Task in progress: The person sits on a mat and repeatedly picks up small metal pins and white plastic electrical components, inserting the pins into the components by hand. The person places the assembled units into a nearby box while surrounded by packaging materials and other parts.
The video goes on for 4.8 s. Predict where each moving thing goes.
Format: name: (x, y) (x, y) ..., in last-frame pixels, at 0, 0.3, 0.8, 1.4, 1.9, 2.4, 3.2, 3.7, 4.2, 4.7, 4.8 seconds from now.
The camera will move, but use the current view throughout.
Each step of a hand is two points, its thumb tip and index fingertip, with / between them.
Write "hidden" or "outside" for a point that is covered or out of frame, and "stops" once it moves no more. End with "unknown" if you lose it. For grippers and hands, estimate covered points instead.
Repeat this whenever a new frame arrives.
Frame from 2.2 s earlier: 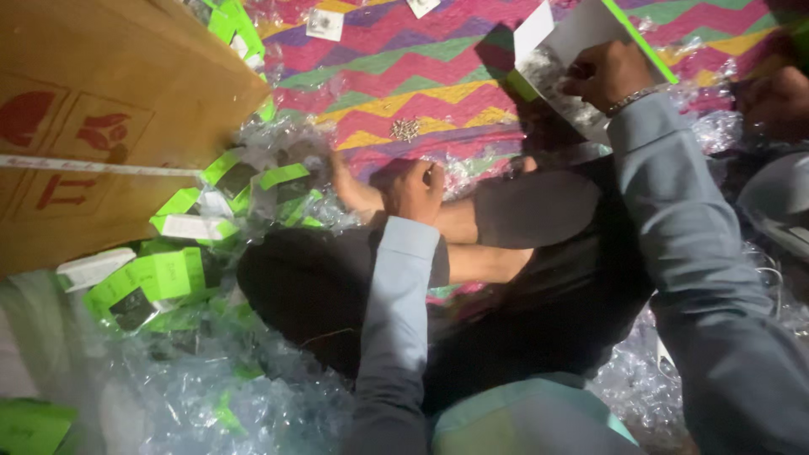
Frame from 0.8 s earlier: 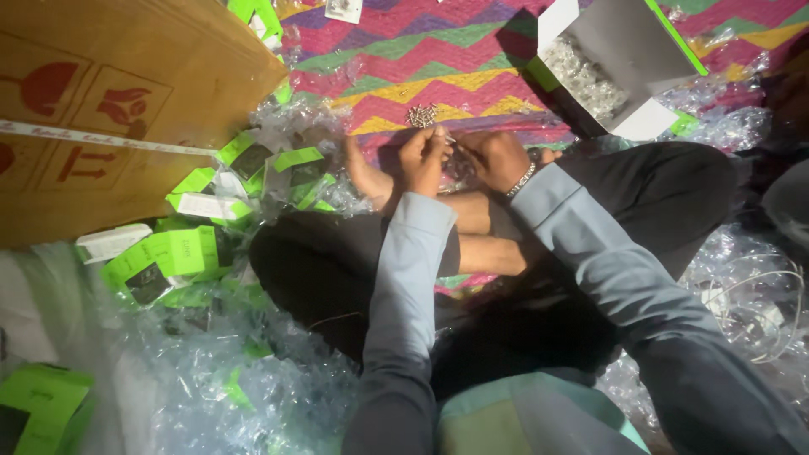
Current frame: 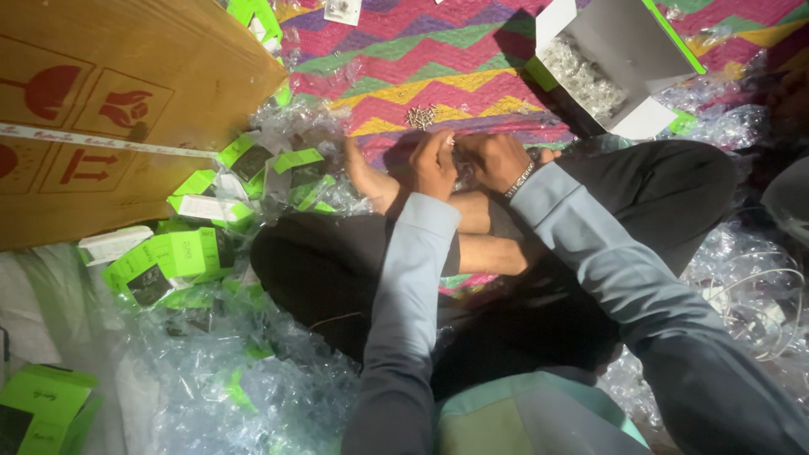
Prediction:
thin metal pin tool: (459, 142) (477, 101) (459, 123) (450, 135) (442, 145) (439, 148) (439, 146) (439, 143) hidden hidden hidden
small clear plastic parts packet: (450, 142) (452, 139) (454, 135) (435, 149) hidden hidden hidden hidden hidden hidden hidden
left hand: (447, 139)/(450, 130) (488, 168)/(494, 161) (447, 139)/(450, 131) (425, 126)/(420, 125) (413, 120)/(411, 104) (411, 125)/(415, 110) (415, 117)/(415, 106) (406, 109)/(403, 89) (431, 119)/(434, 102) (449, 143)/(445, 141) (456, 172)/(451, 171)
right hand: (468, 160)/(462, 149) (480, 116)/(474, 105) (455, 137)/(457, 141) (445, 160)/(443, 154) (442, 152)/(447, 147) (440, 156)/(442, 146) (442, 155)/(443, 144) (440, 148)/(445, 145) (449, 164)/(442, 149) (578, 51)/(573, 44) (582, 46)/(572, 39)

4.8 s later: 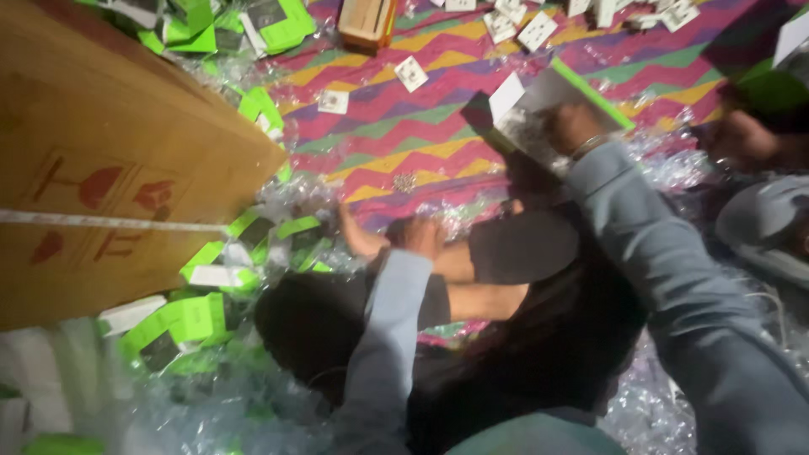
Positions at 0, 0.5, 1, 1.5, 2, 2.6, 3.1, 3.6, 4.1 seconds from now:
thin metal pin tool: hidden hidden (542, 103) (445, 184) (435, 196) (443, 179) (429, 203) (450, 165) hidden
small clear plastic parts packet: hidden hidden (529, 120) (436, 200) (425, 199) (432, 204) (422, 201) hidden hidden
left hand: (444, 228)/(439, 228) (444, 216)/(439, 212) (445, 211)/(440, 210) (435, 203)/(436, 200) (427, 197)/(434, 201) (433, 207)/(434, 201) (418, 196)/(425, 199) (445, 217)/(447, 209) (424, 201)/(424, 203)
right hand: (537, 116)/(528, 111) (534, 119)/(536, 113) (525, 111)/(532, 118) (444, 191)/(444, 197) (432, 209)/(430, 201) (443, 189)/(446, 193) (437, 210)/(432, 199) (450, 174)/(448, 171) (430, 204)/(417, 187)

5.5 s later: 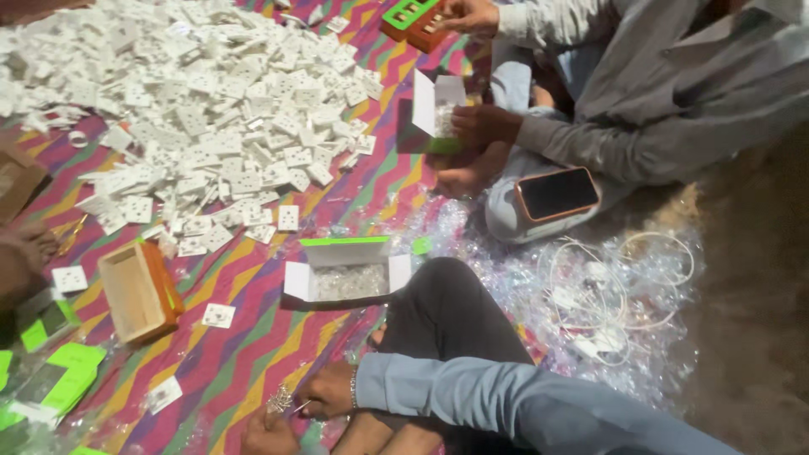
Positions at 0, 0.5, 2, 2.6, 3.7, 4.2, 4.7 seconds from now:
thin metal pin tool: (301, 407) hidden hidden (335, 374) (323, 353) (329, 384) (333, 392)
small clear plastic parts packet: hidden hidden hidden (344, 378) (331, 379) (322, 388) (327, 395)
left hand: (271, 413)/(265, 405) (305, 403)/(299, 396) (339, 391)/(335, 390) (345, 381)/(346, 374) (332, 383)/(334, 378) (324, 384)/(326, 379) (328, 392)/(326, 392)
right hand: (307, 414)/(306, 408) (333, 418)/(325, 412) (372, 264)/(370, 256) (348, 375)/(352, 374) (332, 361)/(330, 359) (339, 384)/(335, 382) (337, 393)/(337, 390)

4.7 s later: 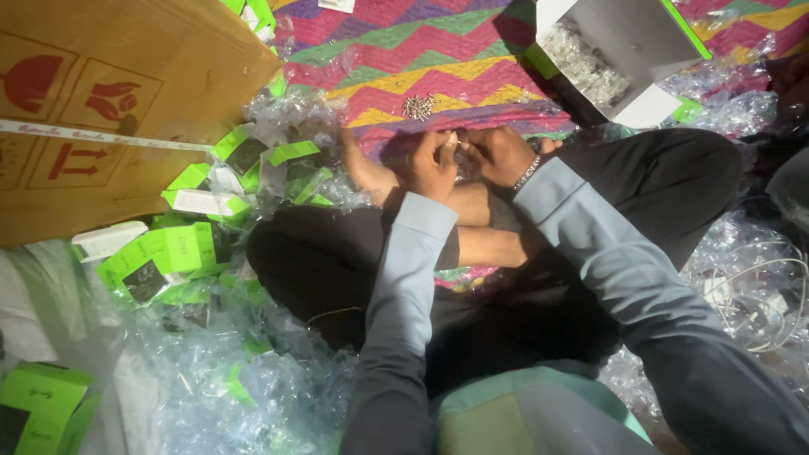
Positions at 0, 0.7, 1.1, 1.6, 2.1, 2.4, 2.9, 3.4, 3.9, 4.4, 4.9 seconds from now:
thin metal pin tool: (461, 144) (448, 127) (482, 81) (450, 117) (449, 123) (511, 51) (461, 154) (458, 158) (456, 157) (525, 100) (603, 35)
left hand: (452, 139)/(449, 137) (449, 138)/(451, 140) (456, 162)/(453, 158) (451, 148)/(441, 135) (454, 146)/(455, 138) (460, 184)/(467, 170) (421, 108)/(421, 101) (416, 111)/(417, 106) (410, 107)/(413, 102) (474, 171)/(463, 168) (470, 152)/(463, 141)
right hand: (464, 148)/(465, 146) (457, 137)/(453, 129) (478, 83)/(478, 80) (448, 141)/(448, 138) (452, 132)/(457, 133) (492, 63)/(490, 66) (465, 166)/(466, 151) (462, 167)/(465, 154) (463, 167)/(464, 154) (577, 53)/(578, 42) (597, 56)/(596, 37)

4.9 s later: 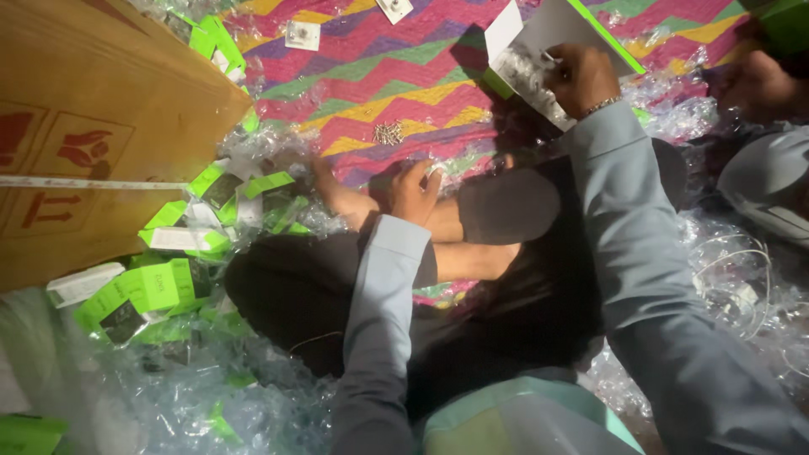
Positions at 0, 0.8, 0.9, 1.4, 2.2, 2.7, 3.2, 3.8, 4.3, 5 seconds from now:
thin metal pin tool: (550, 57) (458, 117) (449, 133) (429, 163) (430, 148) (430, 139) (429, 154) (428, 172) (424, 171) (461, 157)
small clear plastic parts packet: (551, 72) (431, 158) (422, 153) (420, 156) (434, 160) (433, 153) (443, 152) hidden hidden hidden
left hand: (439, 172)/(433, 162) (432, 159)/(432, 159) (420, 156)/(424, 155) (417, 155)/(422, 154) (429, 165)/(436, 156) (441, 164)/(428, 152) (448, 167)/(447, 170) (398, 136)/(389, 130) (388, 134)/(385, 132) (383, 130)/(379, 126)
right hand: (547, 75)/(544, 59) (457, 138)/(454, 133) (452, 146)/(449, 140) (437, 170)/(429, 159) (447, 152)/(444, 150) (431, 158)/(434, 156) (446, 129)/(449, 135) (425, 182)/(436, 170) (429, 179)/(432, 172) (466, 172)/(466, 160)

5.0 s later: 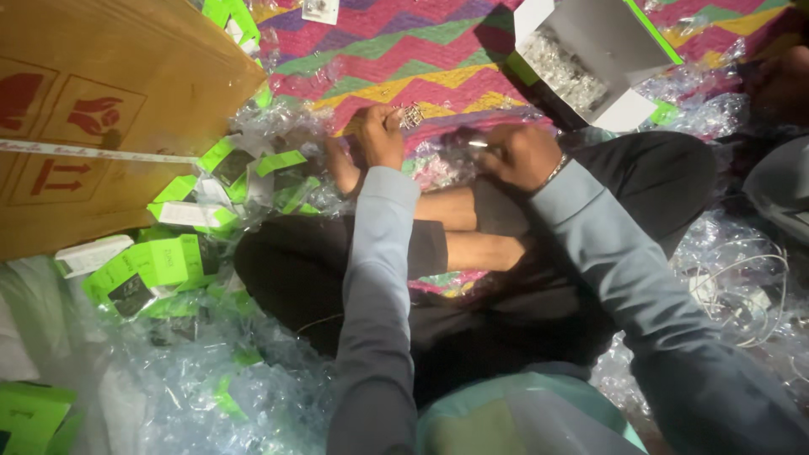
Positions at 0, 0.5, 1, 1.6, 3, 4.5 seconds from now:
thin metal pin tool: (478, 144) hidden hidden hidden (456, 110) (442, 138)
small clear plastic parts packet: hidden hidden hidden (486, 100) (448, 135) (435, 135)
left hand: (398, 112)/(394, 108) (386, 115)/(386, 108) (454, 165)/(449, 163) (455, 146)/(452, 130) (457, 143)/(453, 137) (431, 139)/(435, 129)
right hand: (482, 160)/(483, 148) (515, 102)/(520, 93) (544, 72)/(548, 62) (509, 107)/(500, 102) (452, 128)/(452, 129) (446, 142)/(445, 138)

